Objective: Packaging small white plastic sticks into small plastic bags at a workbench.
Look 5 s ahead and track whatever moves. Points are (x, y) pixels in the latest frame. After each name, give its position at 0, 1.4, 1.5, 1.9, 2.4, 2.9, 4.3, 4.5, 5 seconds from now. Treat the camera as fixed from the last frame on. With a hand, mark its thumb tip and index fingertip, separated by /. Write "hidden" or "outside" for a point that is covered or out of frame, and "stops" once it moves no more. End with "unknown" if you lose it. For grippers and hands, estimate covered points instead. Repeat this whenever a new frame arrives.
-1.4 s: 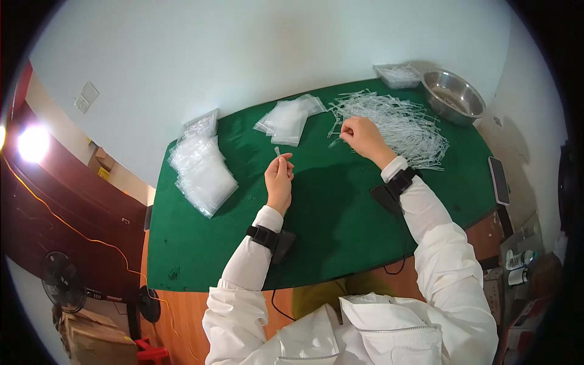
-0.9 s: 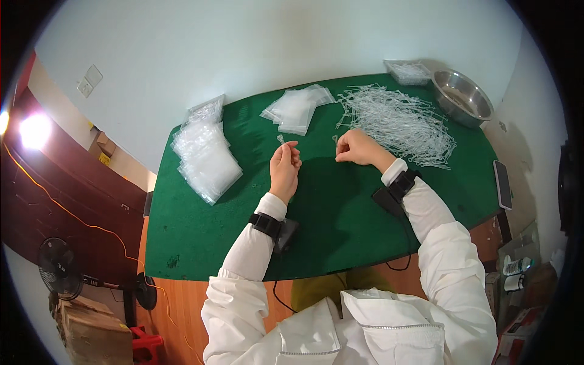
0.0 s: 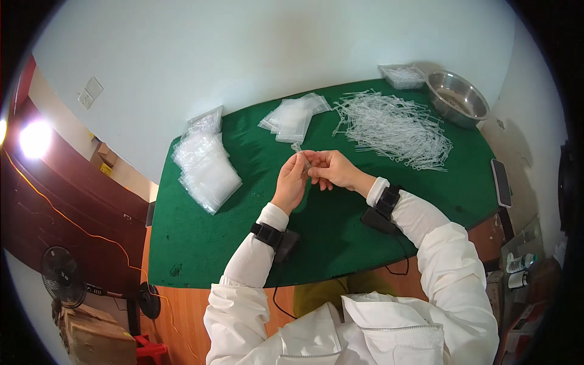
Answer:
bunch of white plastic sticks: (298, 151) (316, 155) (316, 155) (315, 154) (313, 155) (316, 158) (274, 158) (284, 155) (289, 155)
white plastic stick: hidden hidden hidden hidden hidden hidden (329, 128) (310, 149) (298, 161)
left hand: (299, 154)/(313, 155) (316, 161)/(324, 167) (315, 161)/(324, 167) (314, 160)/(326, 164) (313, 160)/(323, 166) (315, 162)/(325, 167) (275, 155)/(285, 156) (284, 153)/(296, 153) (291, 155)/(305, 154)
right hand: (309, 172)/(307, 172) (316, 157)/(317, 158) (316, 157)/(317, 158) (317, 154)/(318, 156) (316, 156)/(315, 157) (318, 152)/(314, 150) (340, 135)/(343, 136) (315, 151)/(316, 154) (304, 167)/(308, 172)

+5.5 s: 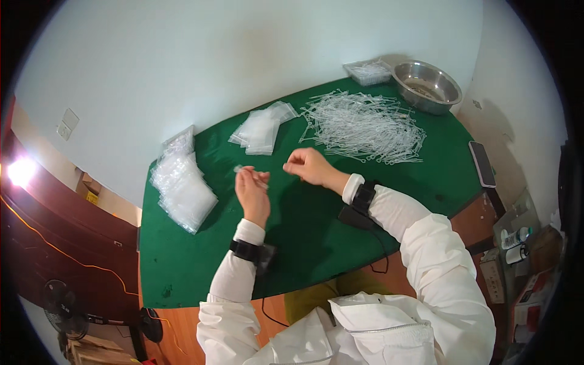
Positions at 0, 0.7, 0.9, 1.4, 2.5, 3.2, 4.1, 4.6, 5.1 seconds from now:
bunch of white plastic sticks: (241, 172) (235, 174) (239, 172) (243, 171) (257, 166) (261, 167) (276, 172) (255, 168) (254, 167)
white plastic stick: hidden (308, 141) (308, 141) (309, 141) (270, 168) (273, 176) hidden hidden hidden
left hand: (245, 168)/(255, 168) (236, 171)/(245, 168) (241, 170)/(250, 168) (245, 168)/(254, 168) (258, 165)/(269, 165) (263, 167)/(276, 167) (279, 173)/(288, 177) (259, 168)/(269, 169) (259, 167)/(269, 168)
right hand: (285, 167)/(290, 168) (324, 142)/(325, 141) (324, 137)/(325, 139) (316, 142)/(316, 141) (280, 179)/(279, 186) (278, 182)/(287, 192) (327, 138)/(329, 139) (325, 146)/(326, 145) (317, 148)/(320, 148)

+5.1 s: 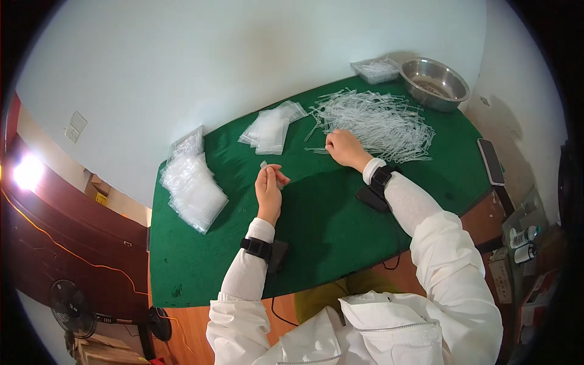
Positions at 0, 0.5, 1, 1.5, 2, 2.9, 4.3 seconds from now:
bunch of white plastic sticks: (265, 167) (260, 169) (268, 167) (272, 167) (269, 166) (293, 167) (290, 166)
white plastic stick: (317, 149) (308, 141) (282, 172) (284, 174) hidden hidden hidden
left hand: (270, 167)/(280, 168) (263, 168)/(274, 167) (269, 167)/(282, 163) (275, 167)/(287, 164) (271, 167)/(283, 167) (298, 175)/(305, 176) (290, 170)/(303, 170)
right hand: (327, 147)/(330, 147) (321, 140)/(325, 141) (288, 171)/(295, 181) (289, 175)/(297, 184) (290, 176)/(295, 183) (294, 170)/(297, 170) (294, 166)/(292, 164)

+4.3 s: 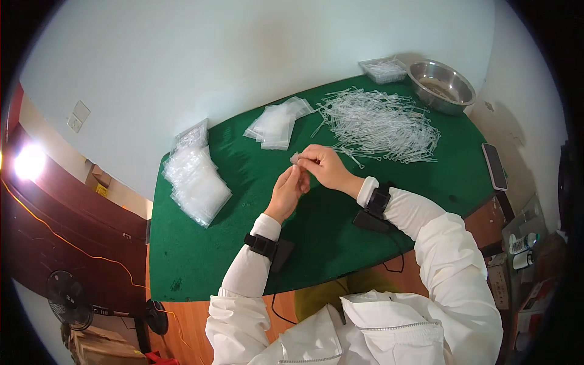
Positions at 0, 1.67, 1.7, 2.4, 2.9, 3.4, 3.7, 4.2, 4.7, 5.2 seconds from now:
bunch of white plastic sticks: (296, 162) (270, 162) (273, 160) (284, 157) (288, 157) (285, 159) (286, 161) (266, 161) stops
left hand: (295, 166)/(308, 167) (274, 162)/(283, 162) (276, 161)/(286, 162) (285, 157)/(297, 158) (289, 159)/(303, 159) (290, 161)/(304, 161) (290, 162)/(304, 164) (271, 160)/(281, 160) stops
right hand: (300, 162)/(297, 160) (314, 167)/(314, 165) (314, 168)/(315, 166) (304, 174)/(305, 180) (304, 170)/(306, 176) (300, 172)/(303, 178) (300, 176)/(305, 182) (307, 175)/(310, 179) (359, 153)/(361, 153) (353, 151)/(350, 147)

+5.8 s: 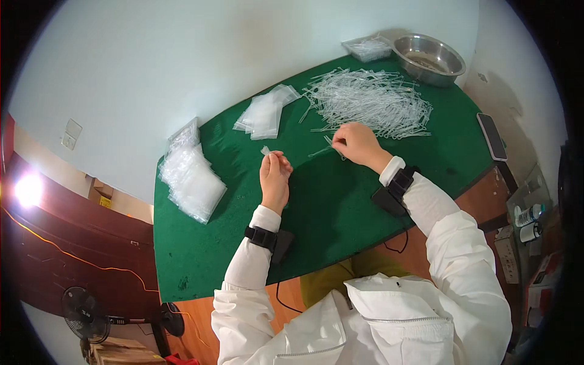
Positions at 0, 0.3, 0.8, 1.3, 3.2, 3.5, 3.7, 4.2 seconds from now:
bunch of white plastic sticks: (266, 153) (271, 152) (285, 152) (293, 152) hidden (270, 153) (270, 153) (287, 151)
white plastic stick: (321, 151) (305, 143) (300, 162) hidden hidden hidden hidden hidden
white plastic stick: (334, 148) (334, 148) (334, 148) (334, 148) hidden (337, 147) (331, 141) (294, 149)
left hand: (273, 153)/(283, 154) (275, 152)/(286, 153) (291, 154)/(304, 154) (297, 156)/(307, 158) unknown
right hand: (336, 142)/(338, 142) (325, 150)/(326, 150) (308, 164)/(307, 169) (308, 170)/(308, 175) (333, 150)/(331, 138) (344, 138)/(340, 134) (346, 132)/(346, 131) (315, 162)/(316, 163)

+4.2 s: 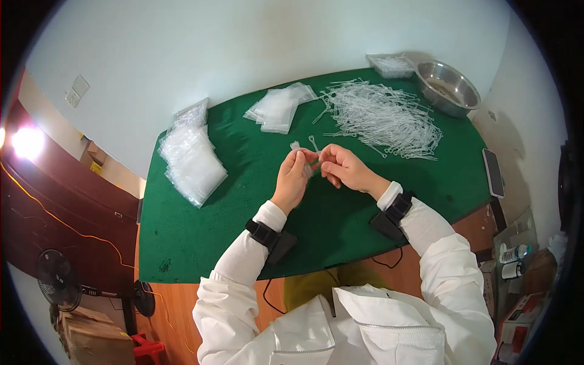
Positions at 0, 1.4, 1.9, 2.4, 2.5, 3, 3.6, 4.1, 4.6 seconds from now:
bunch of white plastic sticks: (297, 149) hidden (269, 148) (252, 153) (253, 153) (283, 146) (279, 150) (281, 149) (277, 148)
small clear plastic bag: (278, 118) (278, 118) (278, 118) (286, 124) (287, 123) (294, 144) (309, 159) (311, 161) (312, 163)
left hand: (299, 151)/(310, 154) (320, 160)/(326, 162) (276, 146)/(285, 149) (253, 149)/(263, 148) (254, 148)/(263, 148) (288, 143)/(294, 149) (290, 149)/(292, 155) (294, 150)/(292, 157) (280, 146)/(288, 152)
right hand: (323, 164)/(324, 166) (327, 165)/(314, 152) (294, 129)/(292, 115) (298, 135)/(303, 135) (298, 131)/(302, 133) (302, 147)/(305, 144) (310, 174)/(306, 150) (313, 181)/(309, 151) (305, 182)/(301, 151)

